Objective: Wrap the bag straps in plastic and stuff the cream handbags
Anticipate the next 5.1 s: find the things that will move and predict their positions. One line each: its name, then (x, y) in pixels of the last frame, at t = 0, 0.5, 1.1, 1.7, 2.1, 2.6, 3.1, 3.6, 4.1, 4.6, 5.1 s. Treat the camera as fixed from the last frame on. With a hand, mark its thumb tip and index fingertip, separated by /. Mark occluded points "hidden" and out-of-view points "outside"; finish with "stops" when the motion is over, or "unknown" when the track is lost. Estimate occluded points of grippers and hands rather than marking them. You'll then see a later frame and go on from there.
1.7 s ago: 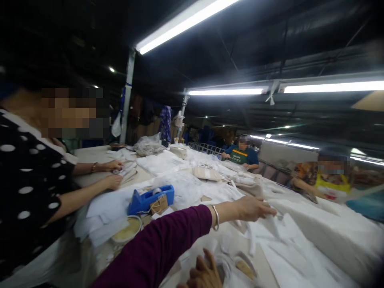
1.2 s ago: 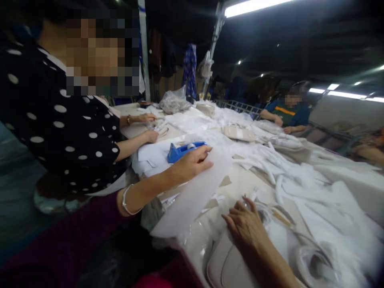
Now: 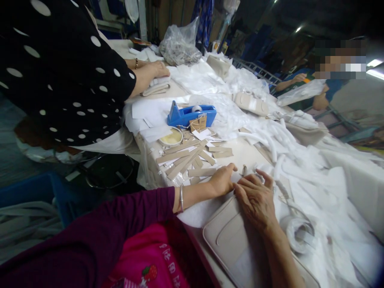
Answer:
white wrapping sheet: (207, 206) (204, 208) (205, 201) (216, 194) (226, 186) (227, 185) (227, 183) (229, 183) (229, 185) (223, 195) (242, 189)
cream handbag: (243, 244) (245, 247) (242, 246) (242, 238) (246, 241) (249, 243) (249, 240) (248, 235) (249, 232) (252, 239) (257, 247)
left hand: (234, 187)/(238, 174) (235, 185)/(238, 183) (180, 213)/(208, 222) (204, 202)/(209, 208) (222, 197)/(218, 196) (222, 192)/(225, 192) (224, 201)/(226, 208) (222, 188)/(232, 176) (237, 193)/(241, 181) (238, 196)/(247, 191) (244, 209)/(248, 179)
right hand: (237, 185)/(235, 197) (233, 184)/(232, 195) (230, 183)/(234, 198) (233, 187)/(234, 198) (236, 187)/(233, 190) (233, 187)/(233, 193) (232, 189)/(233, 196) (231, 189)/(234, 196) (232, 189)/(236, 196) (232, 188)/(233, 195) (257, 179)/(250, 175)

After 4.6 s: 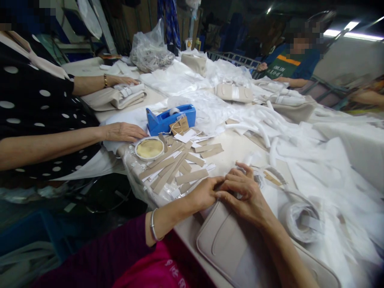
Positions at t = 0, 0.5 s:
white wrapping sheet: (213, 200) (230, 191)
cream handbag: (246, 250) (251, 261)
left hand: (229, 198)/(238, 190) (236, 213)/(236, 178)
right hand: (218, 193)/(222, 200) (240, 178)/(233, 175)

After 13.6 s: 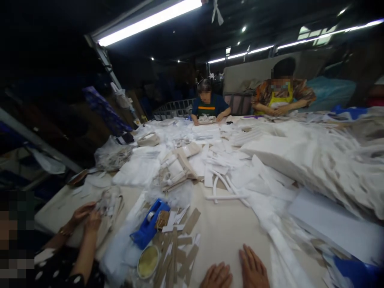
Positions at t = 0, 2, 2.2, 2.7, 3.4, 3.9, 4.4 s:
beige and white strip: (192, 221) (195, 217) (193, 216) (182, 233) (177, 269) (163, 276) hidden
left hand: (230, 284)/(233, 278) (200, 224)/(199, 222) (196, 220)/(193, 224) (184, 235)/(182, 238) (177, 279)/(175, 278) (161, 280)/(168, 274) unknown
right hand: (247, 269)/(239, 252) (245, 270)/(231, 255) (245, 270)/(231, 254) (245, 271)/(231, 257) stops

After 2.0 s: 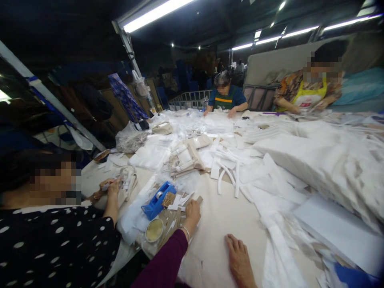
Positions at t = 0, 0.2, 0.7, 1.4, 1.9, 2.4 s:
beige and white strip: (197, 202) (195, 201) (184, 212) (177, 239) (165, 241) hidden
left hand: (201, 208)/(200, 206) (198, 204)/(195, 206) (186, 213)/(184, 215) (176, 245)/(175, 245) (164, 243)/(169, 240) unknown

